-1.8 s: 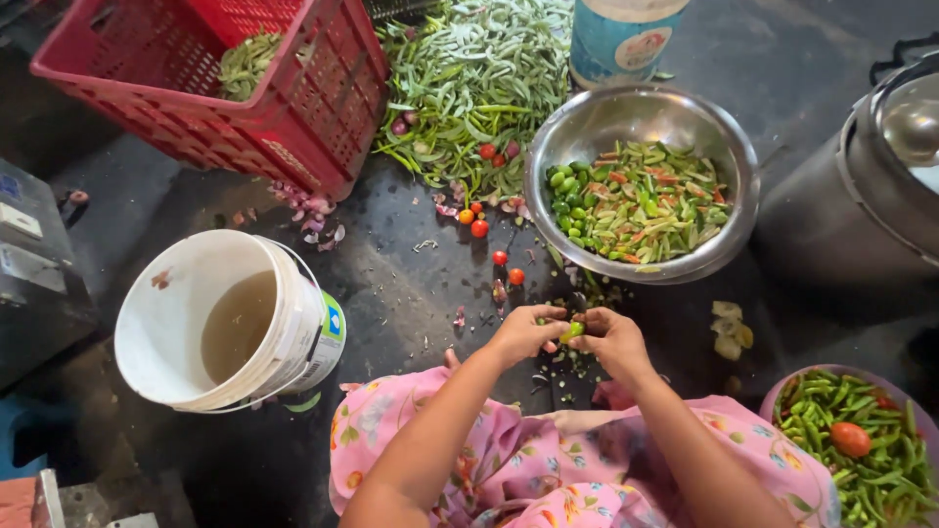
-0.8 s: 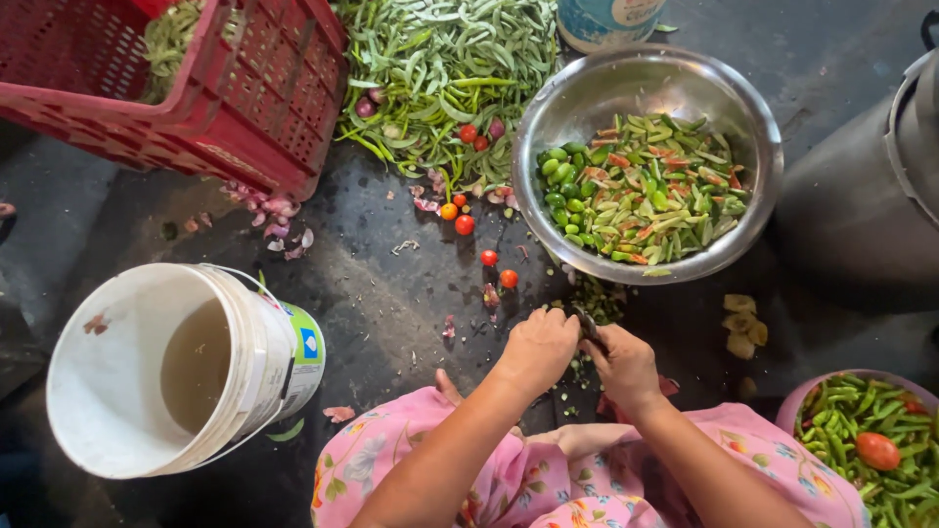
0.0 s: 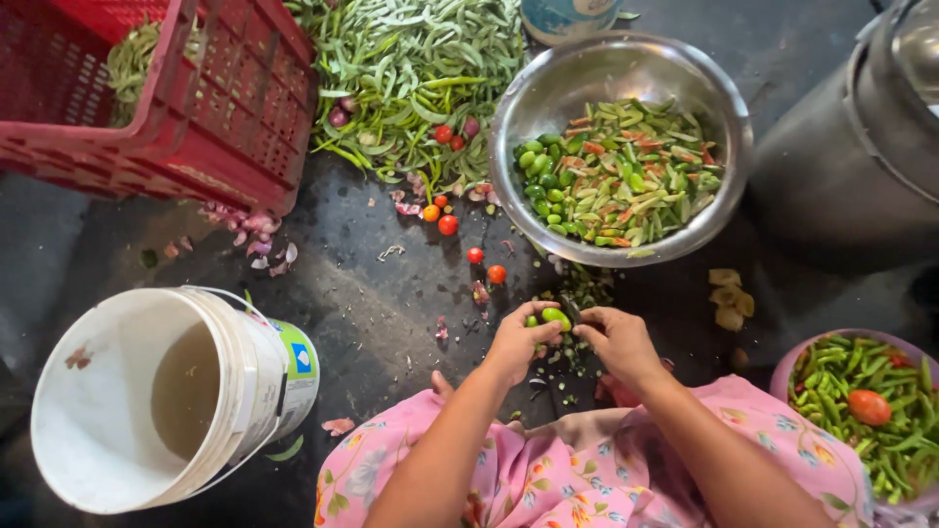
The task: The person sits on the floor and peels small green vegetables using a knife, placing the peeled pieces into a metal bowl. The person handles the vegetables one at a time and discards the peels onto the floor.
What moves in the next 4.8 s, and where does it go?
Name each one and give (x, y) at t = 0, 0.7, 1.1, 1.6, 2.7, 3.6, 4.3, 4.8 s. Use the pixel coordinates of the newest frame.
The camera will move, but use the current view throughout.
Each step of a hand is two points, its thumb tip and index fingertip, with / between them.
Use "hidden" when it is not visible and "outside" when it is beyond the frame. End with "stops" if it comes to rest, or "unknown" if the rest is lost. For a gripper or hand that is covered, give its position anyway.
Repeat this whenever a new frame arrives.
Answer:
small green ivy gourd: (556, 318) (574, 326) (564, 321) (546, 314) (556, 320) (565, 320) (560, 333) (567, 340)
left hand: (557, 324)/(556, 307) (567, 336)/(568, 313) (563, 329)/(560, 313) (545, 308)/(545, 306) (554, 326)/(553, 315) (558, 326)/(557, 318) (554, 340)/(549, 334) (558, 340)/(560, 324)
right hand: (577, 330)/(580, 315) (582, 334)/(577, 319) (573, 328)/(565, 315) (569, 312)/(562, 308) (570, 324)/(565, 320) (574, 324)/(569, 312) (565, 330)/(563, 329) (557, 364)/(566, 343)

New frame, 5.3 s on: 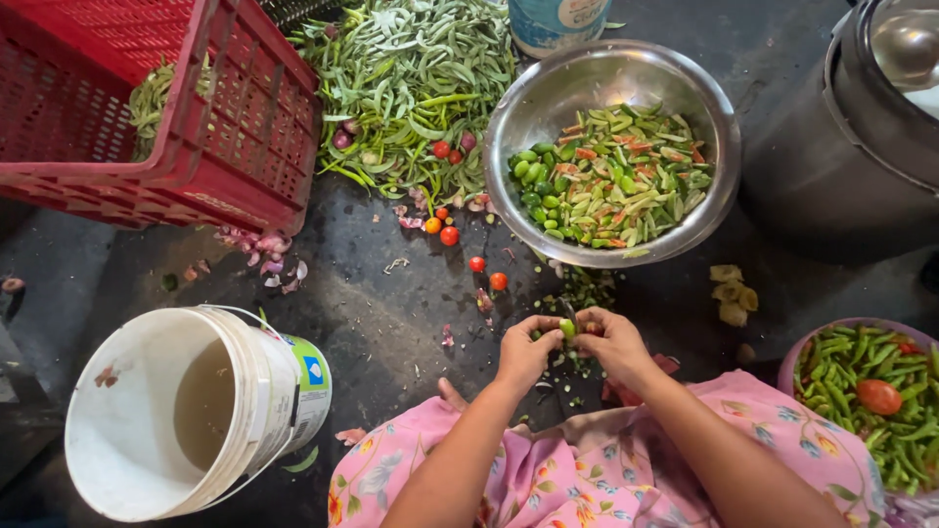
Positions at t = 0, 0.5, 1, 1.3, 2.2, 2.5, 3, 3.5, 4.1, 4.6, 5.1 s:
small green ivy gourd: (568, 329) (562, 320) (561, 331) (564, 322) (566, 324) (602, 310) hidden hidden hidden hidden hidden
left hand: (560, 335)/(561, 321) (557, 324)/(556, 311) (552, 333)/(549, 329) (555, 330)/(554, 319) (563, 341)/(559, 337) (568, 340)/(569, 327) (568, 336)/(556, 301) (561, 332)/(559, 312) stops
right hand: (574, 339)/(569, 324) (575, 327)/(571, 319) (566, 333)/(564, 331) (571, 334)/(568, 324) (570, 333)/(567, 322) (601, 329)/(594, 316) (610, 298)/(604, 289) (573, 330)/(570, 319) (574, 335)/(579, 318) (568, 331)/(569, 315) (565, 323)/(568, 315)

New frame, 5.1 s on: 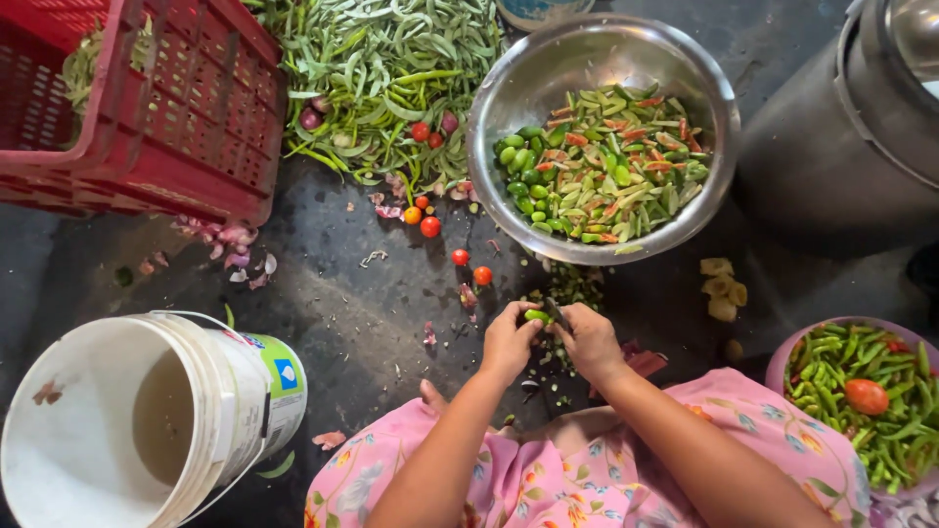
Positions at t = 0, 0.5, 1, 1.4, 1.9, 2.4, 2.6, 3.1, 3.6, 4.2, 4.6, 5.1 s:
small green ivy gourd: (538, 315) (549, 326) (554, 327) (553, 325) (548, 317) (554, 329) (557, 330) (552, 330) (556, 339) (554, 327) stops
left hand: (537, 324)/(537, 311) (547, 335)/(539, 308) (551, 335)/(546, 314) (548, 332)/(545, 316) (543, 323)/(542, 314) (549, 328)/(550, 319) (551, 334)/(551, 329) (549, 336)/(549, 330) (547, 338)/(554, 330) (547, 335)/(546, 323) stops
right hand: (550, 327)/(554, 318) (566, 338)/(566, 310) (559, 340)/(556, 321) (557, 334)/(553, 318) (557, 327)/(552, 313) (557, 336)/(554, 321) (561, 335)/(558, 323) (560, 341)/(554, 330) (560, 349)/(560, 339) (562, 335)/(559, 321) stops

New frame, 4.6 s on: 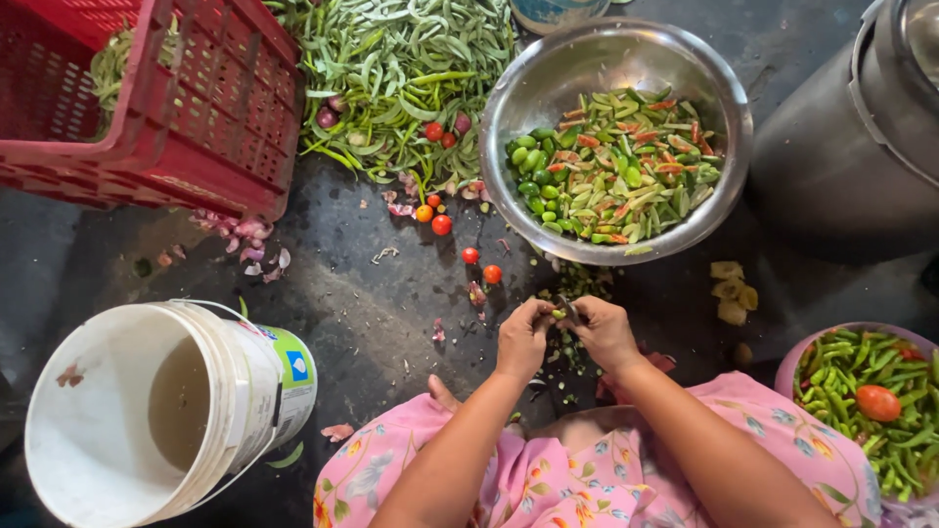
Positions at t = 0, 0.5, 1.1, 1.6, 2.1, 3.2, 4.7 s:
small green ivy gourd: (558, 312) (560, 312) (560, 319) (576, 318) (565, 326) stops
left hand: (548, 319)/(548, 309) (554, 317)/(554, 311) (554, 324)/(554, 320) (560, 339)/(560, 321) (563, 342)/(559, 316) (554, 327)/(556, 320) (557, 327)/(553, 326)

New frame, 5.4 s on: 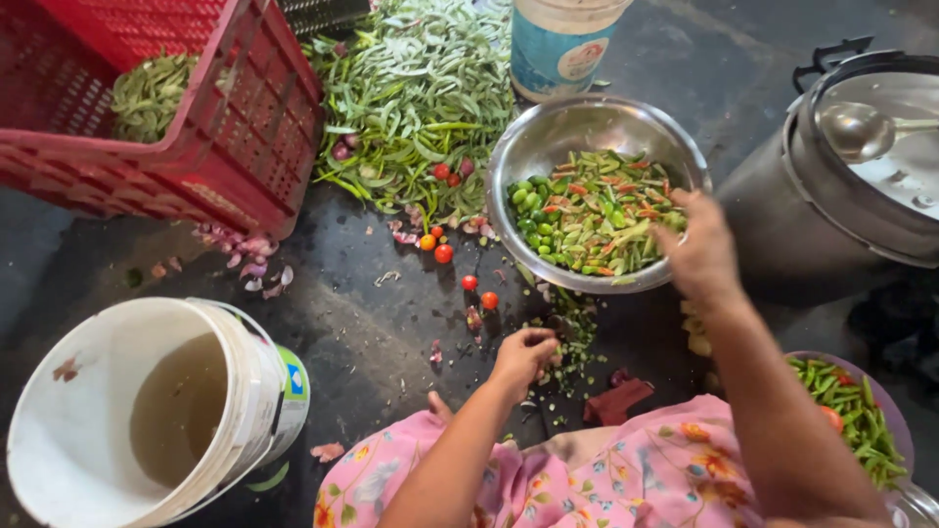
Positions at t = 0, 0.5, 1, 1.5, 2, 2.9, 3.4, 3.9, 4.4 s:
left hand: (552, 342)/(553, 335) (551, 348)/(552, 333) (550, 350)/(550, 340) (547, 345)/(547, 334) (536, 341)/(539, 336) (543, 341)/(544, 329) (539, 339)/(540, 333) (535, 347)/(533, 341) (541, 339)/(541, 333)
right hand: (656, 227)/(678, 199) (563, 351)/(559, 336) (561, 352)/(559, 339) (560, 349)/(556, 338) (555, 344)/(549, 337) (555, 345)/(554, 333) (551, 338)/(558, 327) (543, 343)/(548, 331) (553, 346)/(551, 334)

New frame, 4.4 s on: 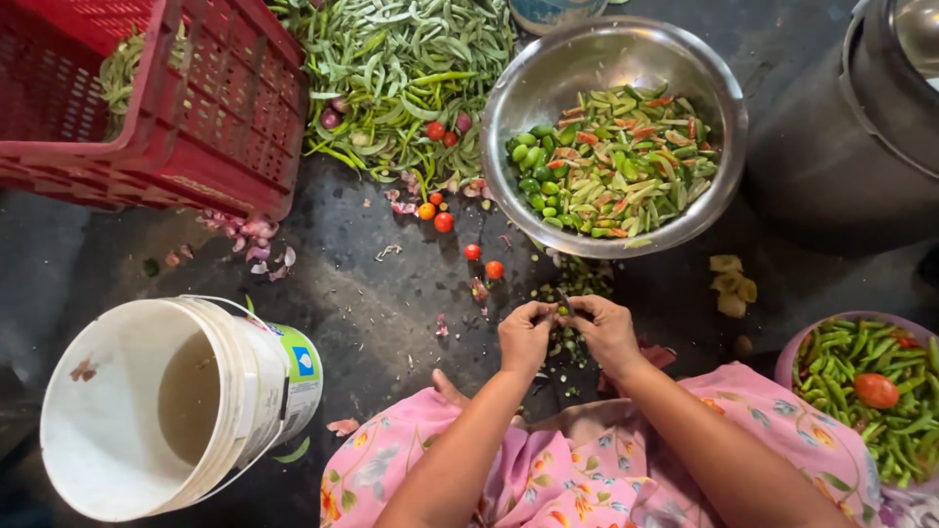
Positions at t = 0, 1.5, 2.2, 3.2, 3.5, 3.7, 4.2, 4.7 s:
right hand: (564, 319)/(563, 305) (585, 328)/(581, 311) (566, 324)/(565, 311) (568, 324)/(566, 310) (569, 321)/(567, 309) stops

